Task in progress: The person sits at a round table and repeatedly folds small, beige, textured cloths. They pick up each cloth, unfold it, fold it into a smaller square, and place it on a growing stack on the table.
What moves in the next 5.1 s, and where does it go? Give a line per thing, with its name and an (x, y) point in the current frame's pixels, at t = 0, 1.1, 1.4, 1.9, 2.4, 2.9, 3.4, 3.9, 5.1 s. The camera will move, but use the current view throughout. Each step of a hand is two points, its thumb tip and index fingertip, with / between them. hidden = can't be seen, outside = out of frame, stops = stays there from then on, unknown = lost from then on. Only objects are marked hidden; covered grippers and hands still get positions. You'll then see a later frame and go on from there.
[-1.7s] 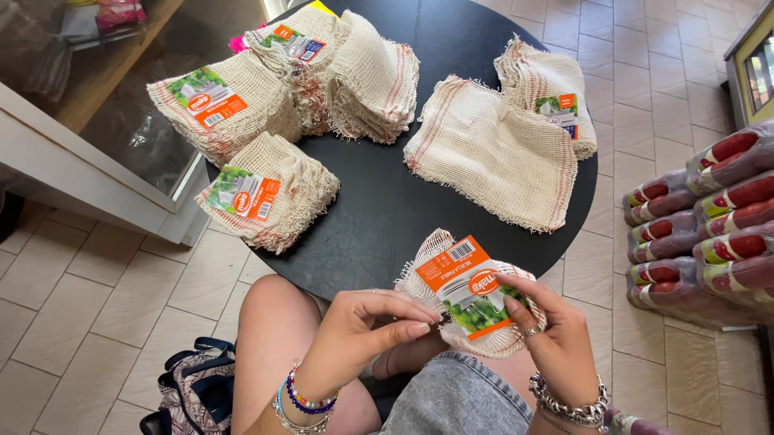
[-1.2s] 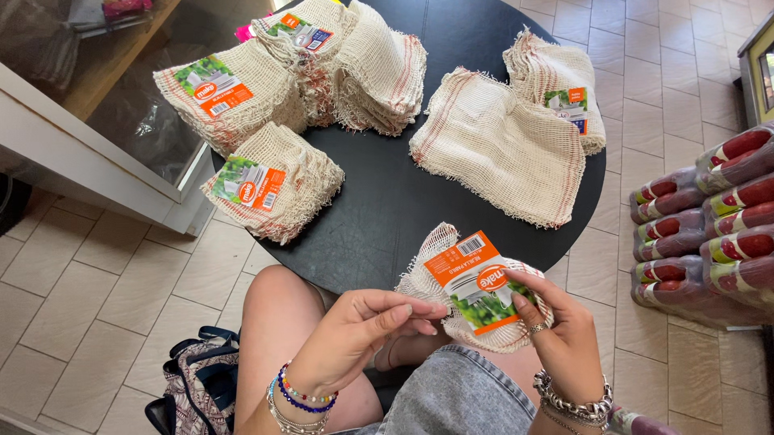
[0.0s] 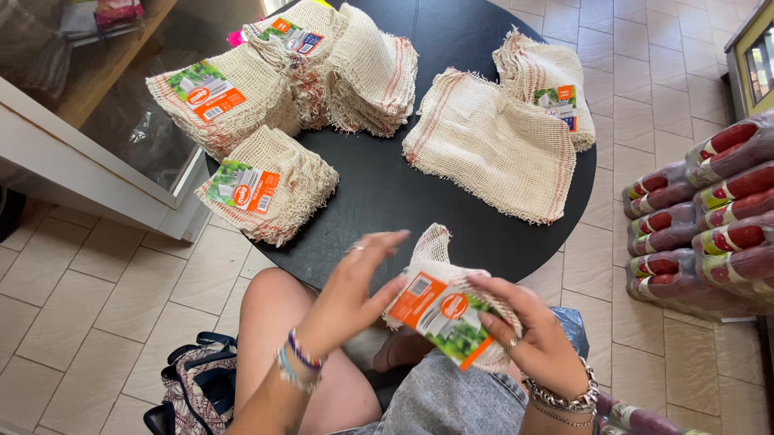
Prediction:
beige mesh cloth with orange and green label: (447, 304) (408, 317) (400, 348) (396, 328) (416, 216) (399, 275) (392, 260) (394, 267) (425, 250)
left hand: (405, 280)/(407, 237) (365, 344)/(379, 332) (321, 369)/(334, 356) (331, 318)/(337, 295) (322, 229)/(322, 233) (342, 316)/(338, 316) (341, 241)/(335, 237) (372, 257)/(373, 256) (363, 255)/(353, 254)
right hand: (485, 318)/(474, 279) (470, 349)/(478, 334) (495, 374)/(478, 355) (515, 325)/(507, 313) (548, 277)/(552, 270) (476, 319)/(466, 314) (431, 224)/(439, 210) (420, 229)/(437, 224) (455, 267)/(465, 240)

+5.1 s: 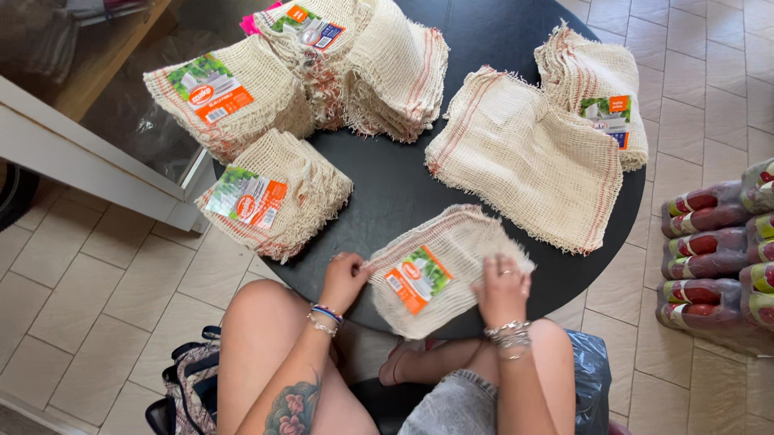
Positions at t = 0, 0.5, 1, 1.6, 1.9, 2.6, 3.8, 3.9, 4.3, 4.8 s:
beige mesh cloth with orange and green label: (441, 268) (458, 265) (453, 268) (450, 270) (452, 268) (451, 272) (433, 279) (430, 283) (433, 282) (427, 277)
left hand: (374, 269)/(364, 267) (387, 269)/(383, 277) (382, 274)/(376, 274) (383, 276)/(374, 282) (382, 287)/(374, 279) (390, 278)/(382, 278) (367, 298)/(362, 279) (367, 300)/(361, 290) (375, 299)/(372, 291) (361, 295)/(360, 284)
right hand: (473, 288)/(486, 260) (425, 330)/(425, 324) (428, 336)/(431, 329) (428, 336)/(431, 329) (425, 339)/(427, 332) (425, 340)/(428, 334) (433, 300)/(429, 293) (446, 263)/(441, 248) (487, 236)/(480, 226) (450, 222)/(458, 207)

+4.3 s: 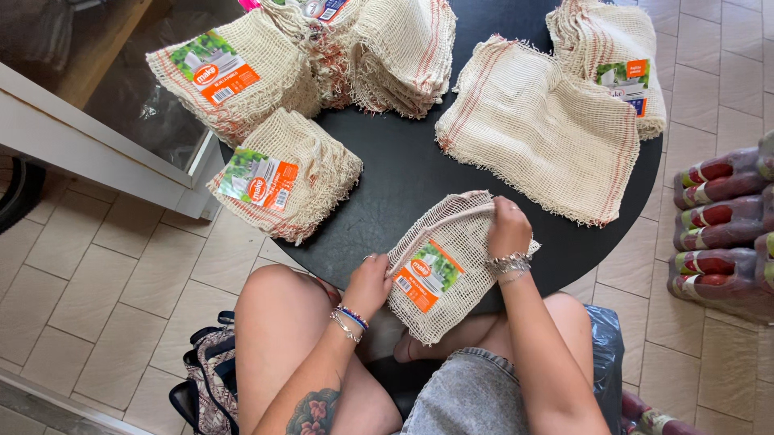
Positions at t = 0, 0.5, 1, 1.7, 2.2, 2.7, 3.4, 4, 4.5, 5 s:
beige mesh cloth with orange and green label: (447, 261) (442, 256) (444, 259) (455, 260) (453, 268) (449, 264) (453, 241) (427, 230) (413, 256) (412, 246)
left hand: (390, 280)/(386, 272) (376, 276)/(374, 265) (373, 278)/(365, 274) (451, 204)/(450, 198) (446, 215)/(450, 211) (443, 195)/(444, 192) (448, 168)/(452, 164) (375, 283)/(380, 281) (376, 246)/(377, 235) (377, 221)/(379, 212)
right hand: (501, 212)/(494, 203) (464, 200)/(472, 183) (450, 275)/(474, 238) (440, 290)/(461, 239) (441, 290)/(462, 237) (440, 290)/(463, 237) (515, 209)/(532, 204) (489, 298)/(484, 292) (459, 246)/(463, 229) (460, 226)/(460, 211)

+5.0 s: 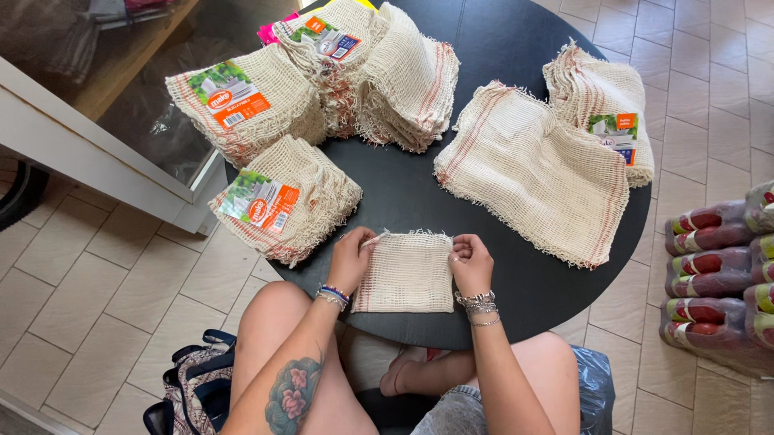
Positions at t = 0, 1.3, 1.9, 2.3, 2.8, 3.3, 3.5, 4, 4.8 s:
beige mesh cloth with orange and green label: (405, 273) (405, 277) (336, 141) (267, 183) (268, 183) (277, 182) (274, 182) (278, 184) (280, 189)
left hand: (373, 245)/(375, 236) (382, 286)/(378, 244) (309, 177)/(291, 117) (247, 224)/(217, 204) (328, 213)/(314, 193) (347, 220)/(352, 198) (313, 209)/(295, 190) (341, 215)/(346, 201) (399, 300)/(395, 273)
right hand: (454, 256)/(455, 242) (443, 305)/(438, 279) (454, 292)/(449, 281) (451, 291)/(447, 281) (449, 294)/(445, 282) (452, 292)/(449, 278) (452, 291)/(449, 278) (453, 291)/(450, 278) (571, 257)/(574, 257)

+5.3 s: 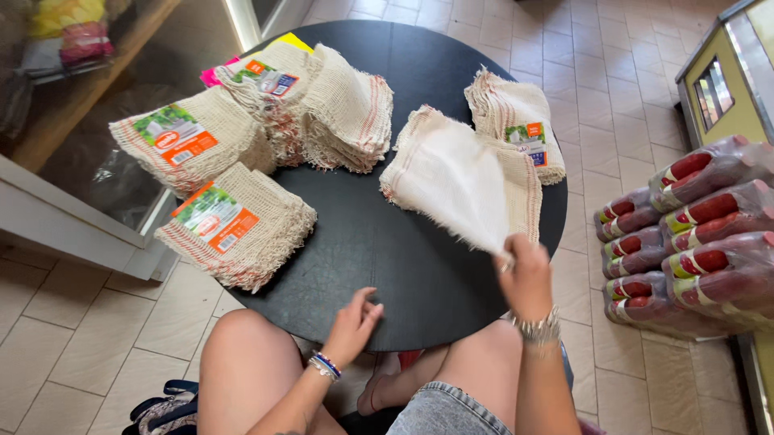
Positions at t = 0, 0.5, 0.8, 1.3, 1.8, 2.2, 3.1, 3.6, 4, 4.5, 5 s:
beige mesh cloth with blue, green and orange label: (452, 181) (393, 347) (379, 397) outside (399, 432) (396, 411) (446, 399) (421, 406) (404, 352) (374, 290) (374, 293)
left hand: (379, 309)/(377, 291) (339, 318)/(336, 316) (356, 366)/(354, 319) (394, 423)/(419, 408) (412, 425)/(433, 403) (393, 421)/(434, 377) (358, 425)/(376, 422) outside (348, 293)/(351, 282) (327, 305)/(318, 293) (332, 344)/(316, 347)
right hand: (500, 259)/(508, 252) outside outside (420, 418)/(417, 410) (416, 413)/(429, 409) (403, 392)/(401, 378) (500, 359)/(498, 366) (500, 381)/(507, 378) (465, 304)/(468, 297) (412, 333)/(404, 316) (406, 346)/(402, 340)

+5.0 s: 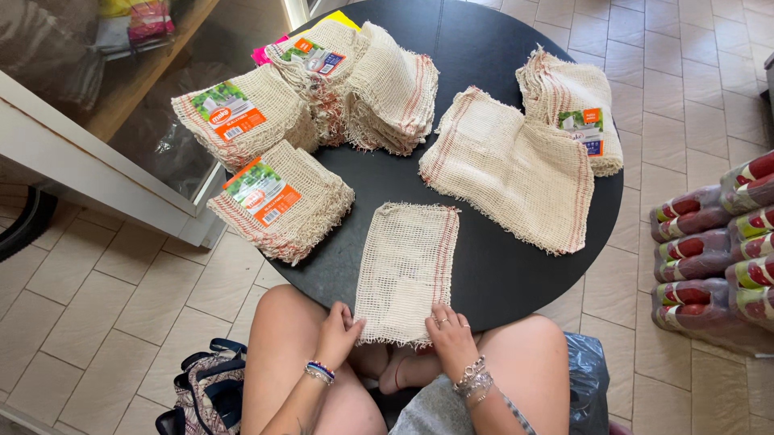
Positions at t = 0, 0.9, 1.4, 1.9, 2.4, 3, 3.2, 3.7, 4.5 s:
beige mesh cloth with blue, green and orange label: (406, 274) (412, 293) (413, 276) (411, 287) (395, 263) (396, 246) (376, 216) (277, 196) (285, 191)
left hand: (362, 320)/(348, 321) (373, 316)/(364, 330) (385, 244)/(381, 242) (399, 234)/(402, 230) (363, 284)/(346, 280) (375, 264)/(372, 236) (387, 231)/(381, 185) (256, 233)/(230, 196) (265, 175)/(262, 178)
right hand: (434, 329)/(431, 323) (452, 317)/(451, 310) (457, 260)/(462, 248) (440, 287)/(450, 293) (399, 323)/(397, 319) (440, 297)/(435, 299) (436, 301)/(434, 304) stops

